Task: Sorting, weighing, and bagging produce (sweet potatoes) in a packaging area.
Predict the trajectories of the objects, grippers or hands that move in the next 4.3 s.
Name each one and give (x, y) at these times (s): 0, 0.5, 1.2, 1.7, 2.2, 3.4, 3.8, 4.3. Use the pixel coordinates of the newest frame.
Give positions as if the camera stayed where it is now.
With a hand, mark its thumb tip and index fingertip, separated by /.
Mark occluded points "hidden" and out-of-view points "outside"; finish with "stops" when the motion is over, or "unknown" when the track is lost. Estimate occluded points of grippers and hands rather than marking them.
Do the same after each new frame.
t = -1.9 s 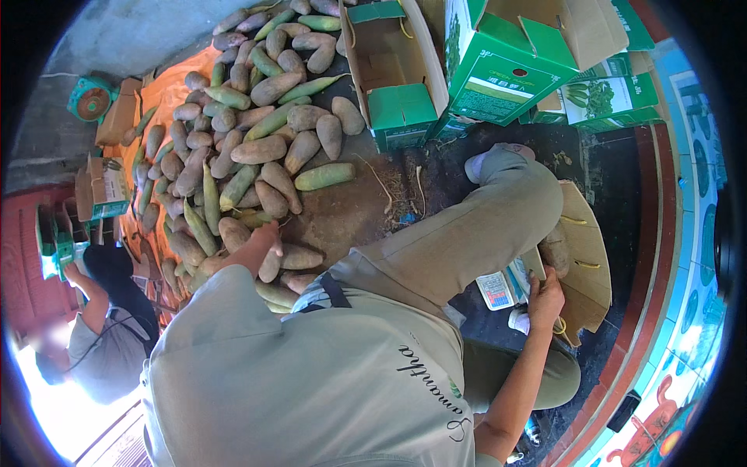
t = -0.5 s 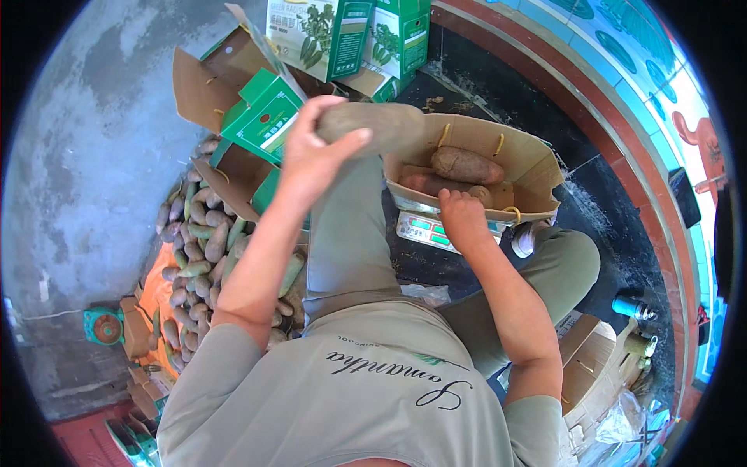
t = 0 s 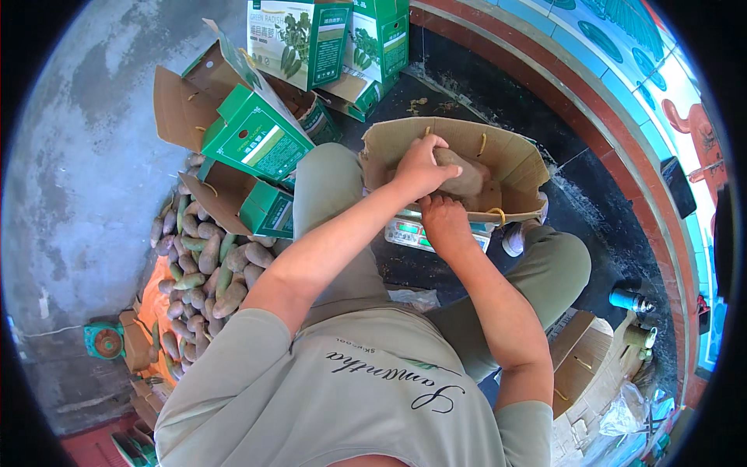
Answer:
plump brown sweet potato: (247, 354) (247, 354) (247, 354) (247, 354) (253, 346) (249, 349) (259, 338) (259, 338)
left hand: (459, 171)/(445, 148) (435, 168)/(431, 141) (280, 231)/(277, 227) (302, 332)/(298, 325) (297, 350)/(295, 340) (283, 342)/(259, 330) (284, 334)/(280, 319) (281, 326)/(278, 318)
right hand: (434, 215)/(433, 208) (434, 217)/(433, 210) (439, 209)/(450, 203) (443, 212)/(452, 205) (449, 212)/(456, 203) (460, 206)/(463, 190) stops

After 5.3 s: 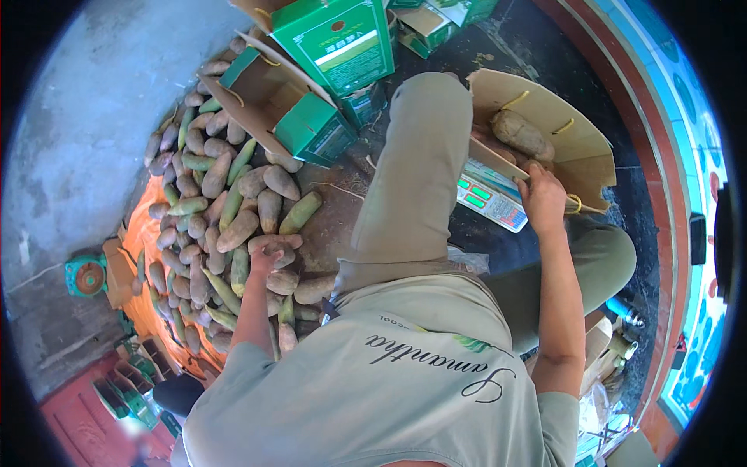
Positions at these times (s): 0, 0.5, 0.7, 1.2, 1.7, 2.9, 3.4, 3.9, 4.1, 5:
green and white carton with yellow handles: (595, 339) (595, 339) (595, 339) (595, 339) (595, 339) (595, 339) (595, 339) (595, 339) (595, 339) (620, 248)
large tapered brown sweet potato: (275, 246) (295, 194) (290, 132) (503, 95) (520, 133) stops
left hand: (285, 253)/(271, 245) (291, 203)/(282, 189) (276, 152)/(265, 129) (540, 96)/(518, 68) (553, 127)/(546, 107) (300, 152)/(311, 160) (296, 145)/(307, 161) (309, 108)/(324, 136) (329, 88)/(349, 118) (501, 148)/(505, 132)
right hand: (522, 182)/(530, 174) (516, 182)/(526, 176) (511, 184)/(522, 175) (509, 184)/(514, 175) (511, 187)/(512, 179) (521, 180)/(529, 177) (540, 178)/(545, 175) (625, 213)/(630, 209) (606, 284)/(618, 286) (602, 257)/(605, 253)

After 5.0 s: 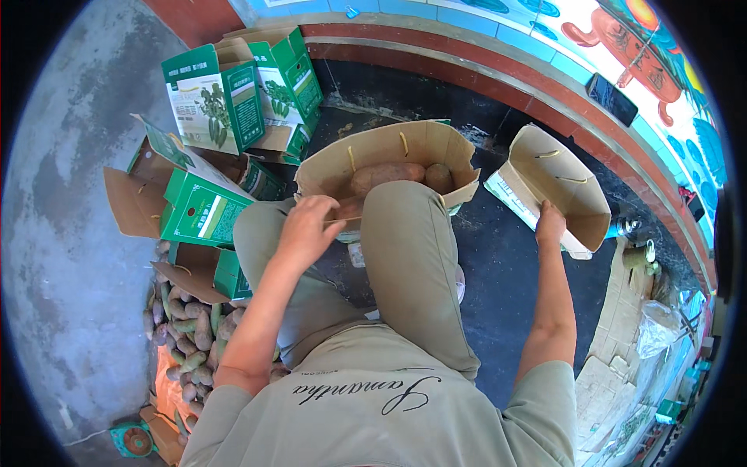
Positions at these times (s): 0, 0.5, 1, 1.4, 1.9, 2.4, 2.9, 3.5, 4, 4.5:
green and white carton with yellow handles: (385, 169) (376, 169) (387, 174) (440, 188) (544, 325) (509, 352) stops
green and white carton with yellow handles: (551, 190) (545, 181) (545, 181) (545, 181) (545, 181) (545, 181) (544, 179) (534, 205) (473, 148) (386, 176)
left hand: (338, 219)/(332, 205) (346, 220)/(341, 215) (340, 212)/(332, 214) (373, 167)/(370, 165) (500, 305)/(500, 302) (440, 200)/(443, 187) (283, 203)/(276, 186) (284, 207)/(274, 194) (278, 208)/(270, 200) (272, 209)/(264, 205)
right hand: (543, 212)/(545, 206) (426, 131)/(427, 122) (425, 142)/(427, 137) (511, 195)/(513, 194) (580, 345)/(584, 349) (580, 322)/(580, 318) (542, 209)/(545, 194) (541, 217)/(546, 216) (501, 168)/(507, 164) (422, 204)/(420, 198)

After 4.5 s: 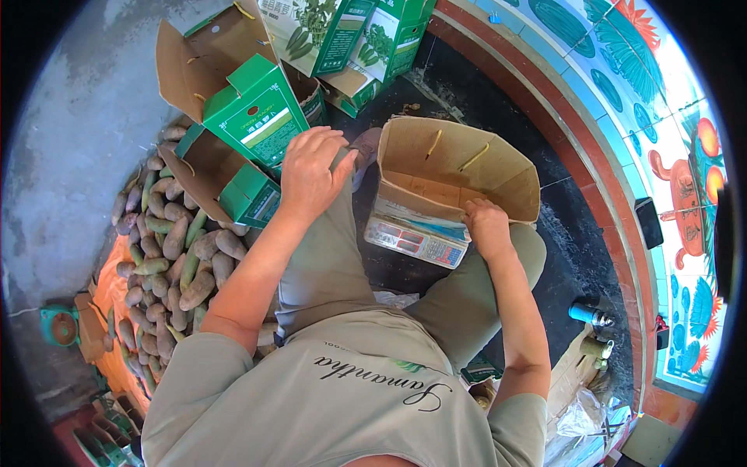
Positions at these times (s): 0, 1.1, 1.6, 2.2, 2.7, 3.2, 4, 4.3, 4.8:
plump brown sweet potato: hidden (226, 329) (226, 329) (226, 329) (226, 329) (226, 329) (223, 326) (223, 324) (236, 301)
left hand: (352, 154)/(345, 145) (356, 175)/(342, 157) (358, 172)/(346, 157) (374, 174)/(363, 158) (309, 199)/(302, 194) (275, 282)/(268, 281) (254, 328)/(250, 308) (257, 329)/(253, 309) (268, 302)/(249, 283)

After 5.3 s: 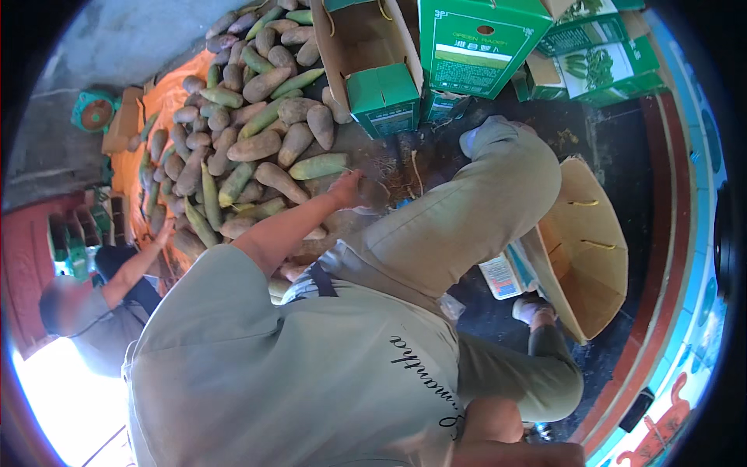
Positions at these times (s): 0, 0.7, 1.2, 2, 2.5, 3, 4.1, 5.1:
plump brown sweet potato: (369, 194) (369, 195) (369, 194) (370, 199) (369, 196) (456, 211) (570, 260) hidden
left hand: (369, 209)/(366, 176) (376, 213)/(369, 178) (374, 214)/(369, 180) (373, 198)/(374, 183) (372, 197)/(356, 163) (401, 147)/(363, 64) (550, 261)/(568, 226) (583, 282)/(588, 273)
right hand: outside outside outside outside (412, 465)/outside (478, 416)/(504, 386) (537, 274)/(545, 271) (544, 264)/(548, 263)

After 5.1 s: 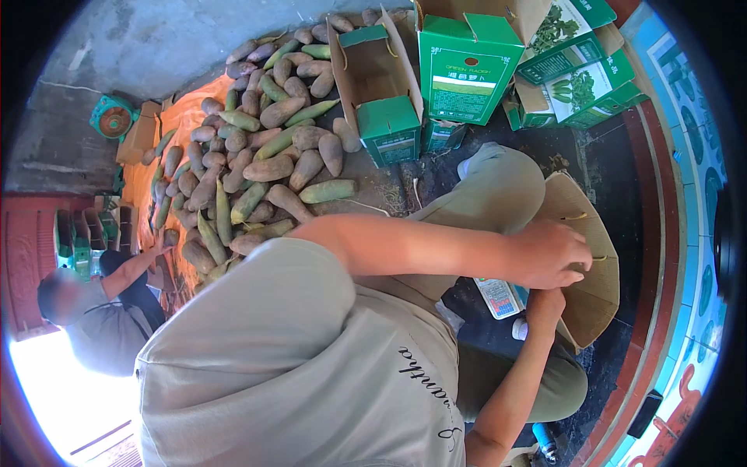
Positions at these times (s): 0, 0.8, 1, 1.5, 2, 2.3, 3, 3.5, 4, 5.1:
oblong brown sweet potato: hidden (314, 249) (306, 248) (303, 254) (297, 259) (300, 264) (314, 264) (343, 259) (353, 241) (536, 129)
left hand: (575, 278)/(579, 269) (312, 252)/(317, 235) (323, 267)/(333, 254) (326, 276)/(332, 268) (315, 286)/(320, 280) (307, 269)/(312, 251) (320, 261)/(316, 241) (338, 272)/(340, 247) (344, 264)/(340, 235) (532, 147)/(507, 72)
right hand: (540, 276)/(544, 275) (539, 286)/(547, 277) (540, 286)/(548, 278) (542, 285)/(552, 279) (541, 284)/(554, 278) (543, 286)/(556, 277) (541, 286)/(554, 279) (539, 285)/(548, 278) (538, 287)/(548, 275) (534, 257)/(539, 254)

